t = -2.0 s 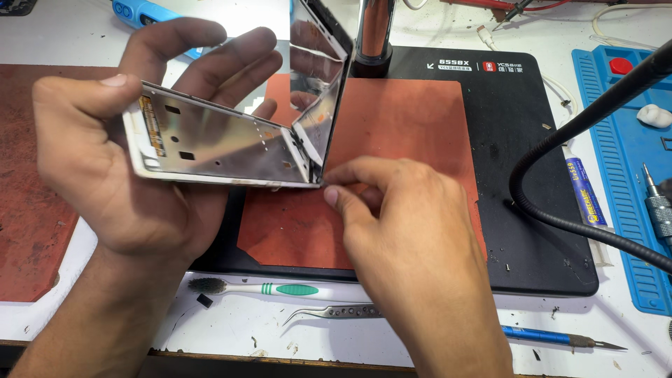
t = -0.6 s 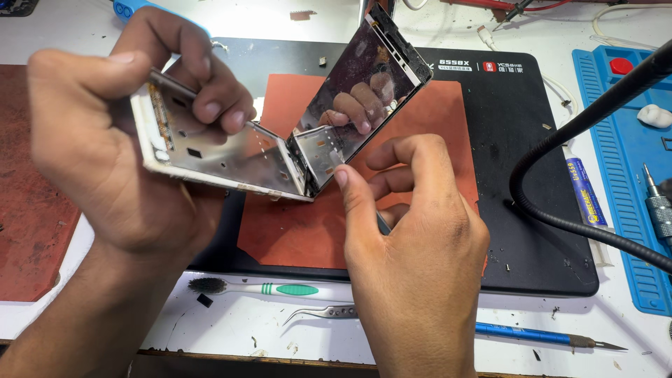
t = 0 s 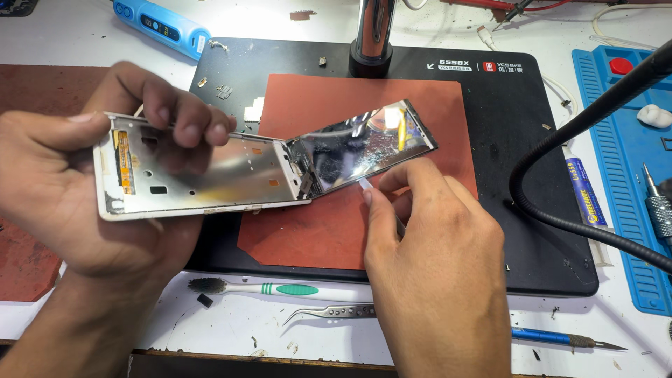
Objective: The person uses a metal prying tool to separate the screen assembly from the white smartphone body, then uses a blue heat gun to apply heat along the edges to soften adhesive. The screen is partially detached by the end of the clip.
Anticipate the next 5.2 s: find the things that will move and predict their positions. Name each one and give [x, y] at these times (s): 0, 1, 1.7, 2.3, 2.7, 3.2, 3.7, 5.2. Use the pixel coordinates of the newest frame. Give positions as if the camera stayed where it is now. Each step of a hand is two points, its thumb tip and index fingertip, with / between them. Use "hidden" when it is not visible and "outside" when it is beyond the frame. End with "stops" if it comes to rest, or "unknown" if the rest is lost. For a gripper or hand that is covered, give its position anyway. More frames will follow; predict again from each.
white smartphone body frame: [200, 171] [243, 174] [254, 176] [254, 182] [251, 183] [249, 185] [249, 184] [260, 186]
phone screen assembly: [362, 147] [408, 147] [392, 142] [382, 167] [382, 167] [387, 159] [395, 157] [406, 167]
straight metal tweezers (prying tool): [388, 215] [340, 197] [372, 221] [382, 206] [382, 200] [372, 196] [377, 199] [354, 181]
left hand: [80, 113]/[152, 140] [197, 140]/[165, 73] [298, 214]/[296, 162] [299, 217]/[297, 167] [293, 213]/[290, 167] [291, 213]/[282, 172] [292, 213]/[283, 167] [238, 145]/[222, 107]
right hand: [370, 190]/[383, 191] [341, 197]/[327, 183] [344, 200]/[347, 182] [331, 225]/[352, 134] [356, 205]/[353, 129] [345, 195]/[352, 131] [353, 202]/[359, 134] [356, 140]/[370, 115]

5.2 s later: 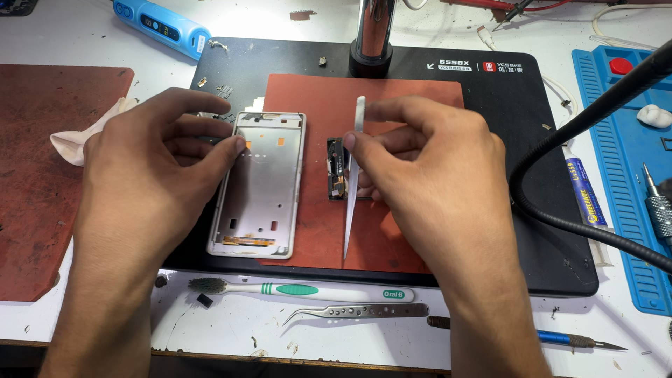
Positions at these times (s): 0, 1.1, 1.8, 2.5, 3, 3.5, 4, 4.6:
white smartphone body frame: [258, 184] [266, 200] [261, 209] [260, 208] [274, 207] [274, 193] [294, 199] [285, 199]
straight metal tweezers (prying tool): [353, 178] hidden hidden [386, 174] stops
blue electric tool with metal tip: [161, 25] [161, 25] [143, 17] [149, 15] [260, 121] [382, 199] [418, 209] [412, 199]
left hand: [236, 142]/[220, 104] [233, 130]/[237, 120] [227, 140]/[233, 128] [224, 136]/[231, 126] [227, 134]/[230, 134] [223, 139]/[221, 117] [245, 151]/[258, 124] [245, 148]/[256, 120]
right hand: [356, 137]/[370, 113] [219, 35]/[236, 4] [138, 50]/[167, 24] [158, 20]/[188, 19] [320, 153]/[319, 126] [497, 217]/[435, 193] [441, 204]/[441, 164] [366, 200]/[382, 152]

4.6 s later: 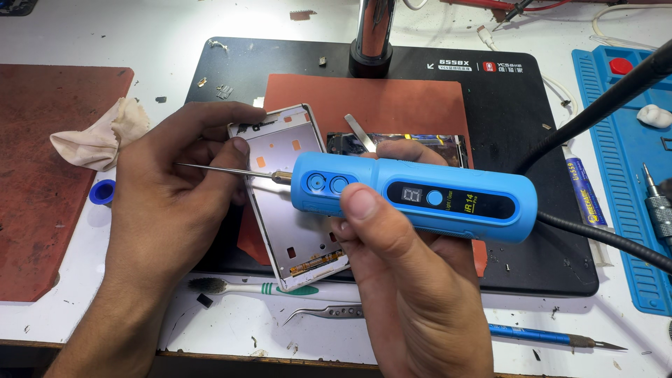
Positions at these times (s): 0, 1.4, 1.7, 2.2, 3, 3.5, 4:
white smartphone body frame: [286, 197] [281, 196] [281, 196] [289, 195] [288, 193] [275, 187] [231, 173]
blue electric tool with metal tip: [413, 196] [404, 195] [404, 191] [414, 169] [466, 147] [453, 146] [473, 223]
left hand: [245, 146]/[257, 118] [243, 143]/[256, 117] [244, 144]/[254, 117] [246, 147]/[257, 117] [250, 152]/[239, 118] [234, 142]/[233, 118] [219, 105]/[239, 94]
right hand: [367, 197]/[383, 150] [343, 213]/[364, 158] [343, 201]/[368, 151] [353, 181]/[366, 144] [400, 142]/[403, 127] [397, 143]/[392, 131] [397, 206]/[424, 155]

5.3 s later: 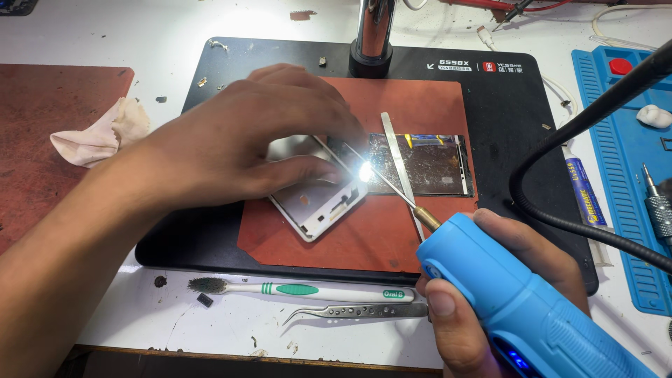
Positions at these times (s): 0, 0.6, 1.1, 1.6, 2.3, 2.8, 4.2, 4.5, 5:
white smartphone body frame: [297, 181] [288, 175] [265, 171] [243, 167] stops
blue electric tool with metal tip: [530, 315] [535, 312] [530, 280] [530, 244] [537, 261] [521, 248] [521, 246] [524, 248] [517, 245]
left hand: [328, 182]/[355, 144] [299, 248]/[329, 157] [282, 227]/[305, 144] [256, 224]/[286, 132] [247, 219]/[284, 143] [256, 218]/[285, 145] [247, 225]/[283, 137] [246, 235]/[284, 138] [251, 226]/[286, 139]
right hand: [441, 277]/[492, 228] [446, 279]/[481, 235] [422, 247]/[451, 204] [415, 222]/[439, 178] [424, 228]/[458, 186] [404, 217]/[437, 181] [406, 221]/[434, 183] [407, 222]/[434, 185] [399, 225]/[426, 174]

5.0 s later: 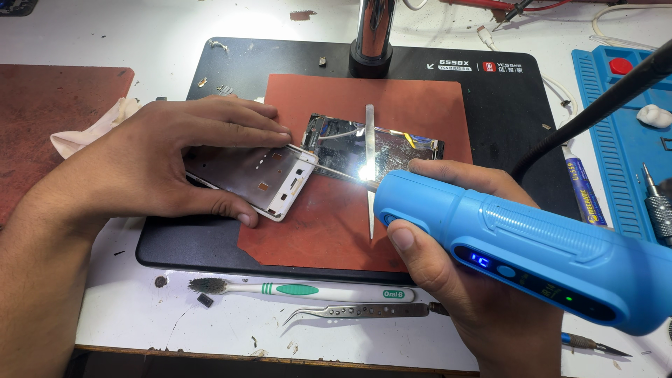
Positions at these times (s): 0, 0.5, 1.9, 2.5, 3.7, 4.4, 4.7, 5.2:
blue electric tool with metal tip: [514, 247] [517, 249] [539, 240] [527, 257] [519, 254] stops
left hand: [248, 227]/[284, 139] [259, 205]/[282, 135] [156, 36]/[144, 78] [243, 216]/[273, 117] [244, 213]/[271, 125] stops
right hand: [397, 226]/[424, 175] [399, 234]/[426, 179] [438, 225]/[447, 179] [409, 243]/[429, 194] [402, 231]/[426, 186] [402, 236]/[419, 191] [404, 233]/[423, 190] [401, 238]/[420, 191]

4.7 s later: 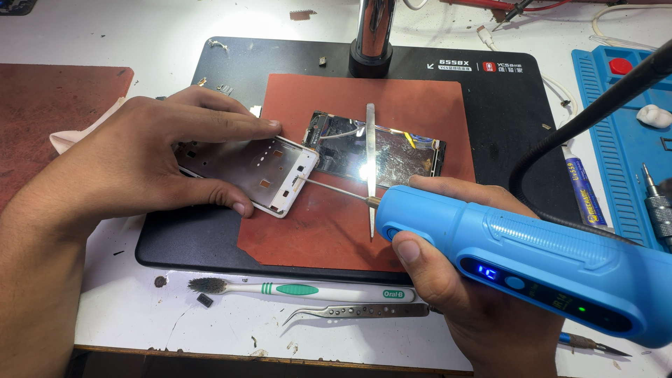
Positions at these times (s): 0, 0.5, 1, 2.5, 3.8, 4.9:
white smartphone body frame: [239, 162] [239, 162] [239, 162] [239, 162] [230, 168] [301, 203]
blue electric tool with metal tip: [518, 259] [517, 260] [517, 260] [514, 257] [511, 265] [503, 268]
left hand: [243, 215]/[269, 128] [242, 216]/[271, 127] [243, 215]/[271, 127] [243, 215]/[271, 128] [247, 210]/[264, 130] [246, 203]/[248, 148]
right hand: [403, 236]/[422, 192] [400, 241]/[419, 194] [402, 239]/[418, 192] [399, 236]/[418, 191] [395, 242]/[418, 197] [380, 227]/[425, 167]

